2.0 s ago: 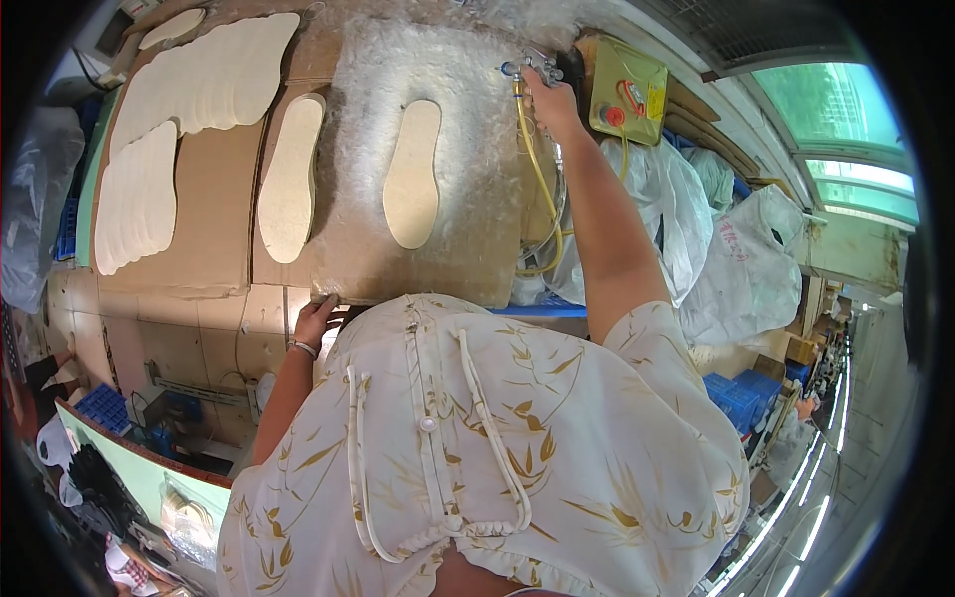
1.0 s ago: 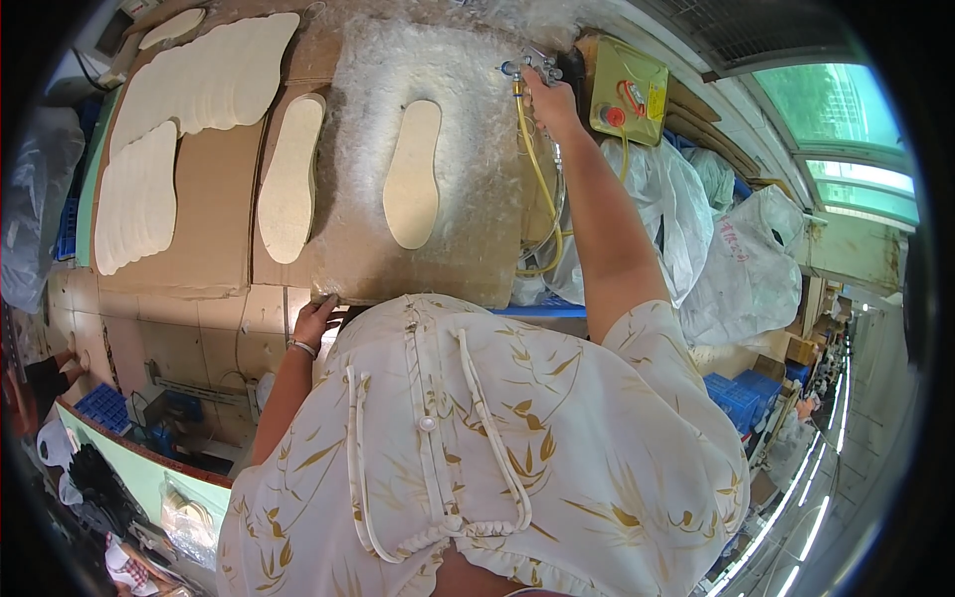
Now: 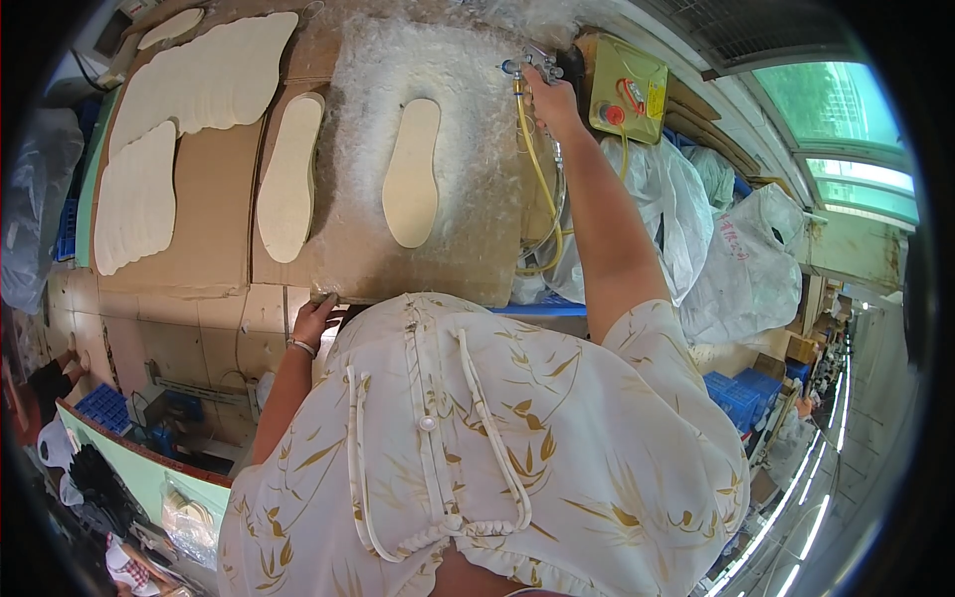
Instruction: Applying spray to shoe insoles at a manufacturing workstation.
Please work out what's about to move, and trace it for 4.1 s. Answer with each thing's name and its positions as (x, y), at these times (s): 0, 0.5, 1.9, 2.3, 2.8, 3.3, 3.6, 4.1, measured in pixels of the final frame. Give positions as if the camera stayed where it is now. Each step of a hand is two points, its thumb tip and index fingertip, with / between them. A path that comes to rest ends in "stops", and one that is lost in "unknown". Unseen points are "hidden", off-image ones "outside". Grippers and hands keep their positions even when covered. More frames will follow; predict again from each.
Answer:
metal spray gun: (534, 66) (535, 66) (533, 69) (532, 68) (537, 73) (556, 91) (582, 127) (504, 205)
left hand: (335, 297)/(338, 298) (333, 296)/(338, 297) (334, 296)/(338, 297) (334, 296)/(338, 298) (331, 303)/(330, 313) (353, 300)/(352, 302) (382, 259)/(378, 254) (410, 246)/(405, 238)
right hand: (524, 71)/(528, 93) (524, 71)/(528, 93) (523, 73)/(526, 95) (523, 72)/(526, 95) (527, 77)/(530, 98) (550, 99)/(546, 118) (573, 140)/(564, 154) (502, 226)/(494, 241)

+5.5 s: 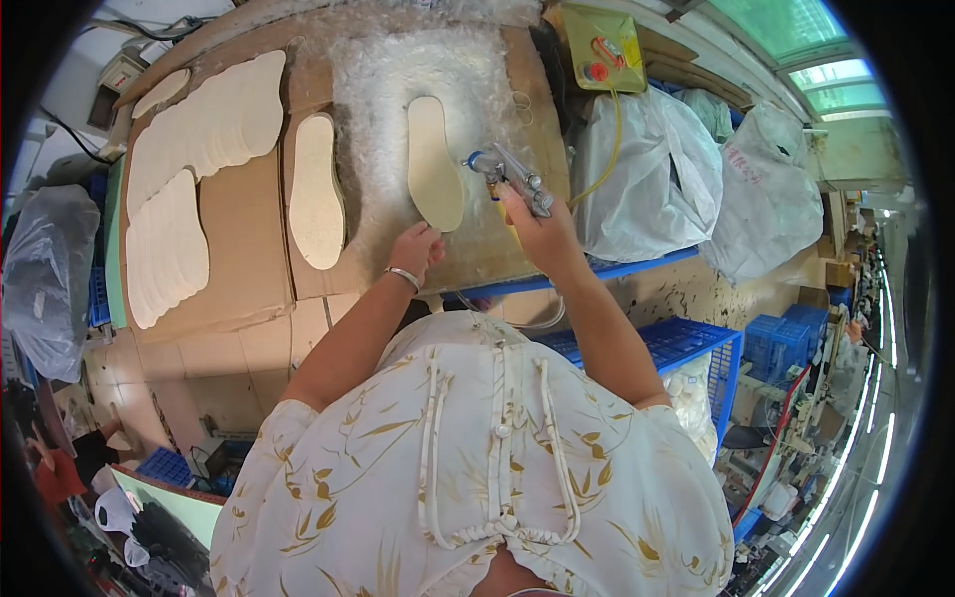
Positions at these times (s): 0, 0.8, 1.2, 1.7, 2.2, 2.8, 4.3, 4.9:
metal spray gun: (509, 172) (512, 186) (510, 197) (514, 207) (507, 226) (509, 235) (515, 273) (517, 244)
left hand: (438, 230)/(435, 225) (431, 226)/(427, 221) (431, 227)/(428, 221) (431, 228)/(427, 220) (431, 229)/(428, 220) (428, 234)/(426, 223) (404, 259)/(408, 248) (415, 247)/(417, 238)
right hand: (508, 192)/(508, 199) (504, 209)/(509, 215) (503, 219)/(511, 227) (504, 231)/(510, 239) (504, 244)/(509, 248) (503, 256)/(511, 258) (509, 292)/(516, 297) (508, 266)/(516, 269)

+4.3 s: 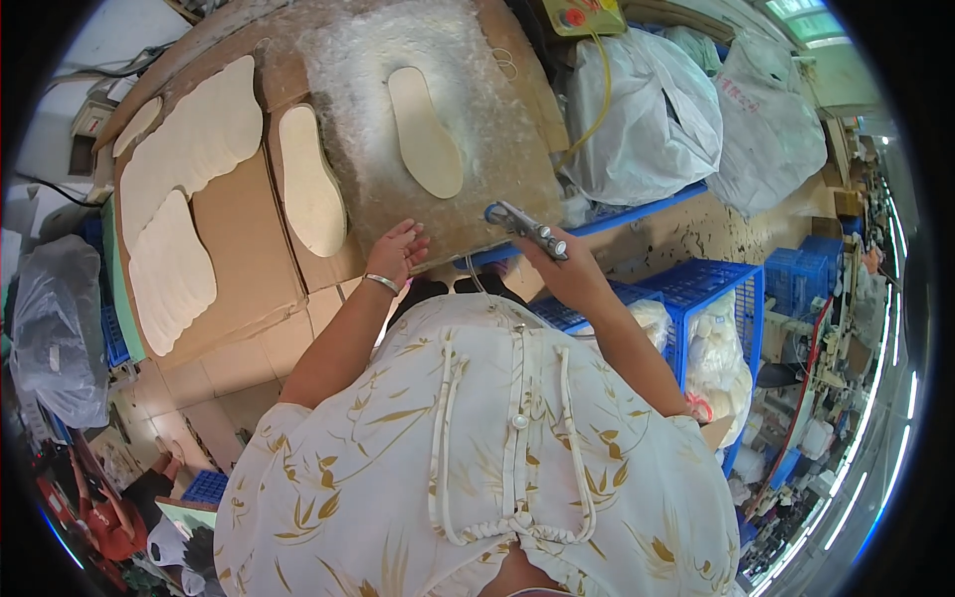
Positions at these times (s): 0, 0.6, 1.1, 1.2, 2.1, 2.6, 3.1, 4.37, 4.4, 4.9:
metal spray gun: (525, 225) (521, 195) (517, 173) (513, 187) (541, 152) (483, 148) (470, 162) (547, 141) (548, 140) (474, 72)
cream shoe insole: (424, 133) (424, 133) (424, 133) (421, 133) (390, 82) (166, 205) (196, 245) (196, 236) stops
cream shoe insole: (309, 181) (309, 181) (309, 181) (309, 181) (309, 181) (309, 181) (309, 181) (400, 102) stops
left hand: (410, 233)/(412, 222) (419, 219)/(420, 210) (430, 200)/(427, 196) (430, 200)/(428, 196) (363, 110)/(361, 104) (179, 252)/(178, 244) (220, 298)/(217, 299) (386, 122)/(377, 120) (388, 127)/(380, 126) (417, 156)/(417, 163)
right hand: (522, 246)/(530, 250) (517, 218)/(525, 221) (513, 192)/(524, 198) (515, 202)/(525, 206) (545, 172)/(541, 175) (489, 161)/(488, 174) (473, 176)/(477, 188) (549, 159)/(545, 167) (550, 159)/(548, 167) (475, 90)/(478, 97)

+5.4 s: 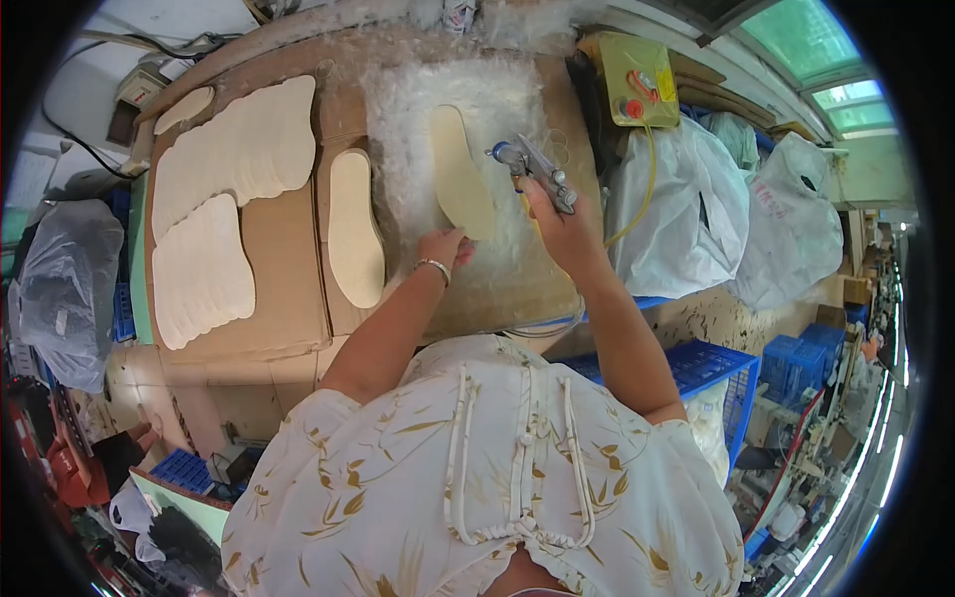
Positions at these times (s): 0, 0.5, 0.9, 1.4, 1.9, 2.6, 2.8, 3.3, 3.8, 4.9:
metal spray gun: (534, 167) (538, 175) (534, 186) (536, 199) (545, 201) (539, 223) (547, 224) (548, 231) (545, 248) (555, 254)
left hand: (461, 229)/(464, 236) (460, 233)/(462, 239) (461, 232)/(461, 238) (461, 236)/(461, 238) (462, 242)/(459, 238) (465, 245)/(460, 238) (465, 246)/(460, 239) (463, 255)/(460, 247) (449, 304)/(454, 298) (446, 315)/(449, 308)
right hand: (530, 186)/(532, 192) (531, 198)/(535, 200) (531, 209)/(536, 212) (532, 219)/(536, 221) (536, 223)/(542, 227) (537, 242)/(544, 246) (540, 245)/(546, 250) (542, 254)/(549, 257) (545, 265)/(552, 270) (556, 276)/(560, 273)

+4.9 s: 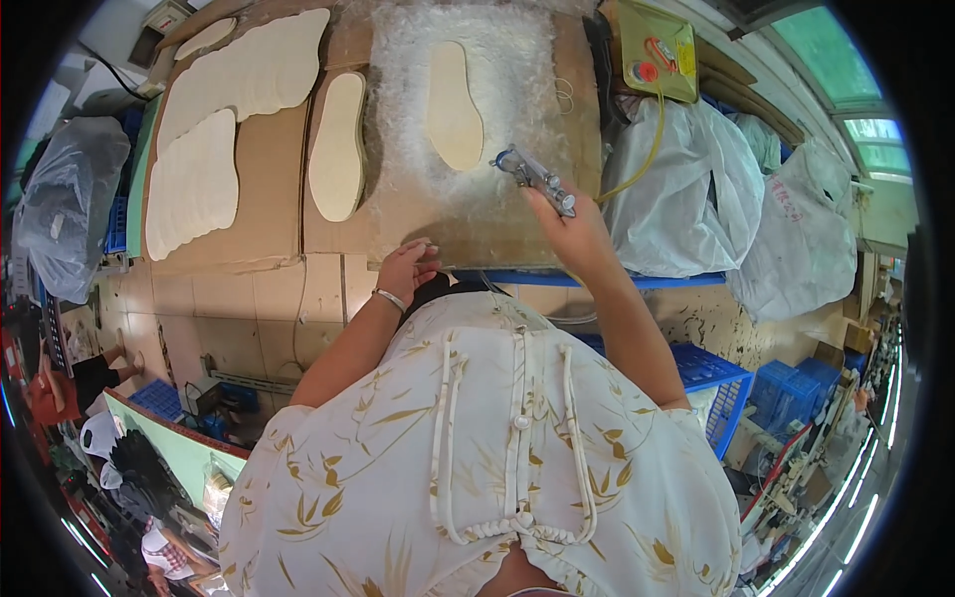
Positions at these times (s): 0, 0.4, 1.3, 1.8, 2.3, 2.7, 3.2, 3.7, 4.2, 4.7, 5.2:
metal spray gun: (533, 176) (526, 188) (536, 181) (540, 172) (568, 172) (568, 169) (519, 156) (501, 160) (508, 168) (539, 179) (574, 189)
cream shoe insole: (452, 106) (452, 106) (452, 106) (452, 106) (456, 100) (446, 67) (230, 110) (232, 166) stops
cream shoe insole: (337, 146) (337, 146) (337, 146) (337, 146) (337, 146) (337, 146) (337, 146) (337, 146) (337, 146) (341, 137) (459, 121)
left hand: (421, 247)/(426, 242) (420, 246)/(426, 241) (421, 238)/(428, 234) (436, 203)/(441, 200) (461, 162)/(460, 164) (421, 107)/(422, 107) (217, 162)/(216, 148) (230, 226)/(226, 220) (293, 186)/(270, 176) (333, 165)/(323, 155) (438, 134)/(431, 129)
right hand: (529, 196)/(538, 202) (529, 207)/(539, 211) (535, 199)/(547, 209) (537, 189)/(550, 198) (563, 192)/(564, 200) (562, 189)/(560, 195) (518, 174)/(519, 186) (498, 180)/(503, 193) (506, 187)/(507, 197) (533, 195)/(534, 205) (567, 204)/(565, 208)

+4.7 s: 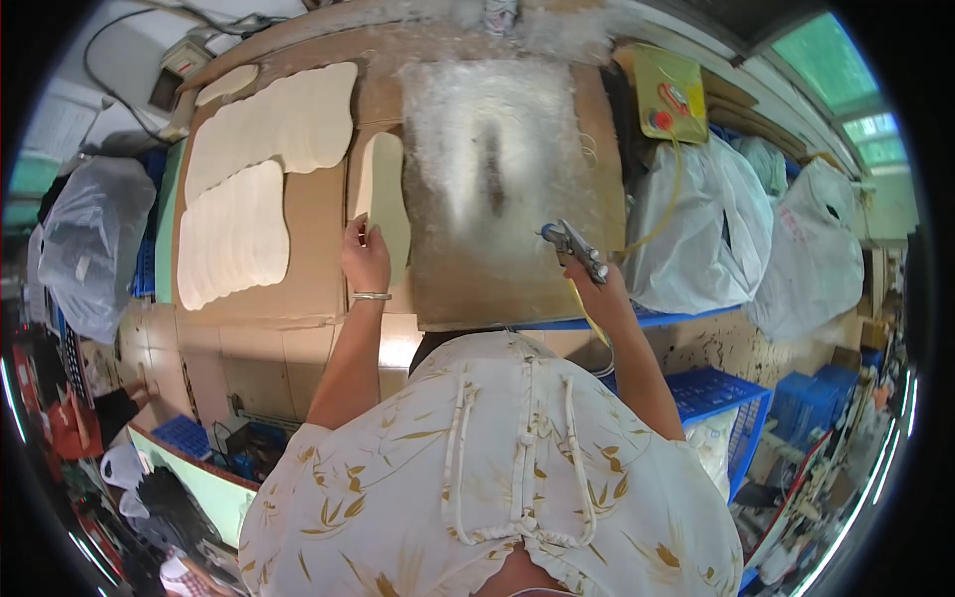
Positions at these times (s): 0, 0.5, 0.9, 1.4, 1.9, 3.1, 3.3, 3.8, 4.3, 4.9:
metal spray gun: (575, 246) (607, 255) (577, 204) (573, 183) (577, 196) (577, 225) (579, 224) (574, 236) (569, 250) (569, 263)
cream shoe insole: (382, 201) (491, 181) stops
left hand: (377, 230)/(366, 220) (473, 195)/(465, 190) (478, 235)/(475, 239) (484, 239)/(485, 244) (484, 241)/(485, 244) (486, 246)/(485, 245) stops
right hand: (571, 263)/(570, 270) (601, 270)/(598, 272) (576, 228)/(576, 229) (566, 205)/(573, 213) (570, 219)/(576, 229) (572, 246)/(578, 248) (571, 247)/(579, 252) (569, 258)/(578, 262) (568, 269)/(579, 274) (568, 280)/(579, 286)

